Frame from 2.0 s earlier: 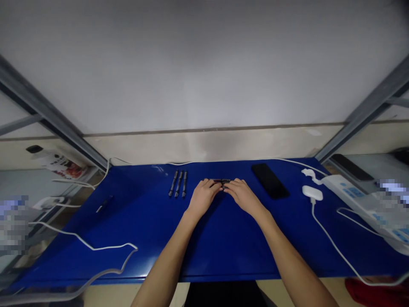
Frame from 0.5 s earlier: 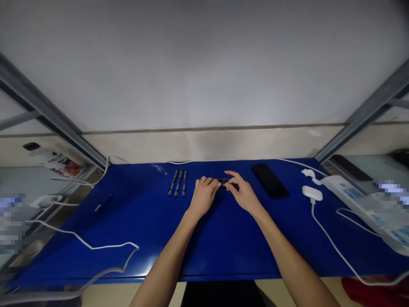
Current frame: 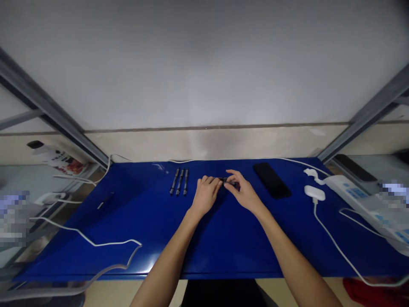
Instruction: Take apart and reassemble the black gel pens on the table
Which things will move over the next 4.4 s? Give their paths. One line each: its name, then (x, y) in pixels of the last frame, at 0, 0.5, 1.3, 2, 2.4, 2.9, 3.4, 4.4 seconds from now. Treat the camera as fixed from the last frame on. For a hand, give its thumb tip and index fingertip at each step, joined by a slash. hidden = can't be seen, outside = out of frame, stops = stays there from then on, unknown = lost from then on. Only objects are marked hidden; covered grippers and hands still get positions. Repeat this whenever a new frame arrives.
clear and black pen cap: (233, 182) (243, 176) hidden hidden hidden hidden hidden (236, 185)
left hand: (221, 183)/(221, 185) (212, 176)/(209, 185) (220, 180)/(212, 188) (212, 175)/(206, 187) (211, 174)/(205, 185) (211, 175)/(206, 186) stops
right hand: (227, 185)/(226, 172) (243, 172)/(238, 173) (234, 176)/(232, 187) (236, 175)/(235, 188) (235, 177)/(232, 182) (235, 177)/(233, 181) (234, 177)/(233, 184) (233, 179)/(234, 179)

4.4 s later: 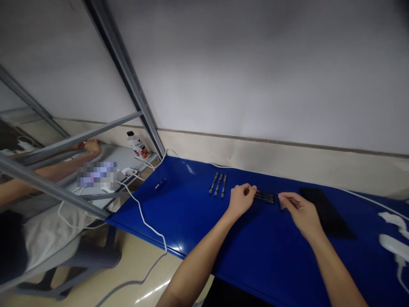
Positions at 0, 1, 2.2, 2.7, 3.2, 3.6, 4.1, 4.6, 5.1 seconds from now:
clear and black pen cap: (281, 204) (282, 205) hidden hidden (285, 204) (279, 199) (290, 206) (291, 196) (289, 198)
left hand: (255, 186)/(251, 197) (254, 184)/(248, 195) (254, 185)/(251, 196) (255, 185)/(251, 196) (258, 189)/(254, 199) (262, 193)/(259, 201) (257, 190)/(254, 198) stops
right hand: (279, 197)/(278, 197) (280, 195)/(277, 198) (282, 195)/(277, 203) (283, 194)/(277, 203) (285, 193)/(281, 196) (271, 200)/(272, 193) (288, 204)/(290, 208) (286, 197)/(286, 194) (282, 198)/(280, 195)

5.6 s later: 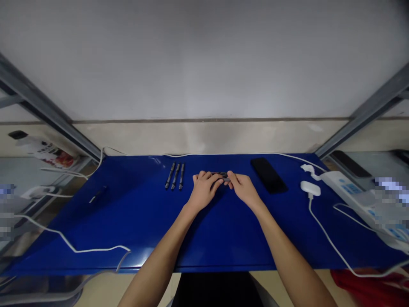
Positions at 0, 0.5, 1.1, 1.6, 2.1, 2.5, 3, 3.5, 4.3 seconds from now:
black gel pen: (217, 174) (220, 174) (219, 175) (221, 175) (220, 173) (217, 171) (223, 170) (237, 180) (237, 181)
left hand: (222, 180)/(224, 178) (217, 176)/(218, 177) (221, 179)/(220, 175) (221, 179)/(222, 178) (222, 181)/(224, 178) (216, 173)/(217, 172) (211, 169)/(214, 173) (230, 185)/(230, 191) (224, 177)/(231, 188)
right hand: (229, 172)/(227, 182) (248, 169)/(257, 163) (227, 176)/(227, 182) (226, 176)/(227, 185) (227, 174)/(232, 187) (225, 177)/(223, 178) (237, 168)/(233, 169) (259, 164)/(246, 177) (252, 168)/(251, 179)

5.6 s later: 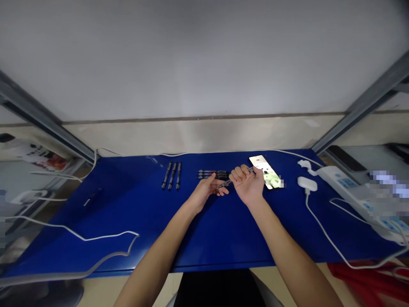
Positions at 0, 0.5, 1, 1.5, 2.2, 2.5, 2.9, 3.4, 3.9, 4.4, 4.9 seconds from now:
black gel pen: (233, 179) (232, 179) (232, 178) (231, 180) (219, 183) (207, 186) (199, 182) (190, 164) (184, 170) (179, 172) (178, 176)
left hand: (216, 173)/(229, 185) (217, 173)/(229, 185) (216, 172)/(228, 185) (222, 178)/(228, 189) (208, 168)/(209, 174) (201, 164)/(205, 171) (194, 162)/(199, 168) (193, 166)/(189, 157) (185, 171)/(181, 173) (182, 172)/(175, 167) (210, 178)/(207, 171)
right hand: (252, 166)/(251, 176) (252, 164)/(250, 176) (252, 164)/(251, 176) (250, 164)/(250, 176) (246, 164)/(256, 159) (245, 165)/(256, 160) (227, 170)/(227, 177) (225, 173)/(224, 179) (226, 172)/(226, 179) (222, 178)/(219, 176) (221, 183)/(219, 180)

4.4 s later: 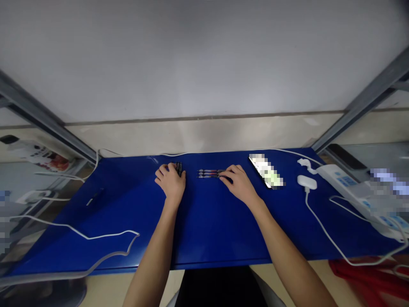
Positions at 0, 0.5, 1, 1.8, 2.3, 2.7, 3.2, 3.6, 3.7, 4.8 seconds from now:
black gel pen: (212, 177) (213, 179) (216, 180) (217, 177) (218, 174) (216, 174) (214, 174) (208, 179) (206, 179) (206, 170)
clear and black pen cap: hidden hidden hidden hidden (224, 171) (226, 175) (228, 175) (224, 176) (224, 176) (239, 171)
left hand: (183, 171)/(176, 167) (210, 177)/(208, 170) (215, 182)/(216, 180) (214, 177)/(213, 180) (213, 175)/(212, 180) (215, 177)/(215, 177) (215, 177)/(217, 176) (217, 178)/(217, 182) (216, 178)/(217, 183) (208, 172)/(210, 174)
right hand: (222, 177)/(219, 176) (221, 182)/(219, 180) (221, 182)/(221, 181) (218, 180)/(215, 180) (221, 176)/(219, 169) (221, 178)/(219, 164) (222, 176)/(219, 166) (222, 177)/(218, 172) (221, 178)/(217, 173) (236, 171)/(235, 169)

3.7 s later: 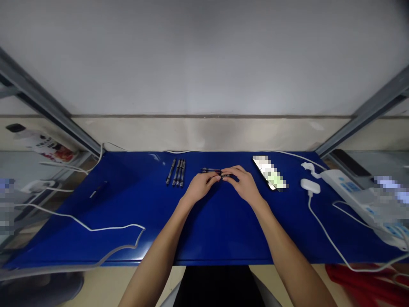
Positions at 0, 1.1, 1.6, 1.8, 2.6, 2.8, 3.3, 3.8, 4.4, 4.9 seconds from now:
clear and black pen cap: (228, 176) (243, 172) hidden hidden hidden hidden hidden hidden hidden hidden
left hand: (220, 177)/(220, 182) (212, 170)/(214, 172) (218, 174)/(218, 174) (219, 175)/(219, 175) (211, 169)/(209, 178) stops
right hand: (225, 177)/(221, 172) (240, 171)/(239, 169) (230, 168)/(230, 181) (229, 169)/(230, 178) (233, 168)/(232, 177) (231, 170)/(231, 177) (231, 171)/(230, 177) (229, 172)/(229, 175) (232, 168)/(231, 177) (231, 170)/(231, 174)

